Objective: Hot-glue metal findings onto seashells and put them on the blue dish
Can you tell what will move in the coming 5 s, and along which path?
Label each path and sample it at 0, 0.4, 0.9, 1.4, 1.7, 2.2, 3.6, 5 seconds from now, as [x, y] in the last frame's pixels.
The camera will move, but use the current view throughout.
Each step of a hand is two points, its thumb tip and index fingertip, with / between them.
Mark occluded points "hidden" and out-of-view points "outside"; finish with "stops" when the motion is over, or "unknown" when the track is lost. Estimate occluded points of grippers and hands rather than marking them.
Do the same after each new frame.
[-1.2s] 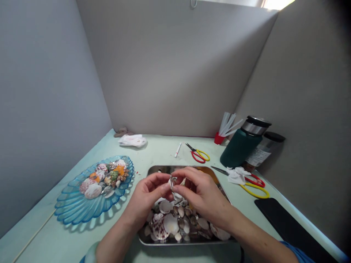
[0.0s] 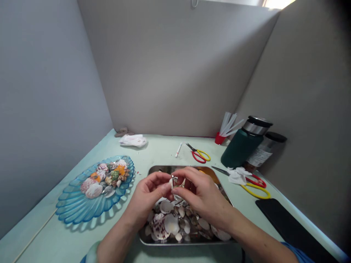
small white seashell with metal finding: [172, 184] [172, 183] [169, 182] [108, 181] [87, 191] hidden hidden hidden
left hand: [172, 183]/[173, 180] [171, 183]/[172, 179] [170, 183]/[168, 176] [113, 179]/[110, 178] [89, 190]/[87, 190] [107, 182]/[105, 186] [163, 221]/[157, 225] [152, 175]/[153, 180]
right hand: [176, 188]/[171, 180] [176, 189]/[172, 179] [177, 185]/[173, 177] [186, 181]/[181, 174] [188, 181]/[183, 177] [191, 180]/[186, 178] [198, 180]/[191, 182] [220, 173]/[210, 177]

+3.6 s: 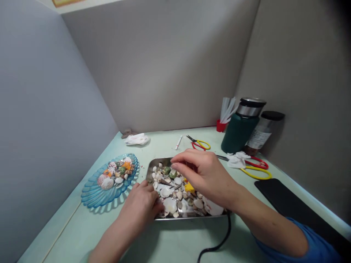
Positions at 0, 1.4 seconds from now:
left hand: [162, 203]/[157, 206] [148, 166]/[150, 171]
right hand: [177, 164]/[172, 166] [193, 156]/[188, 161]

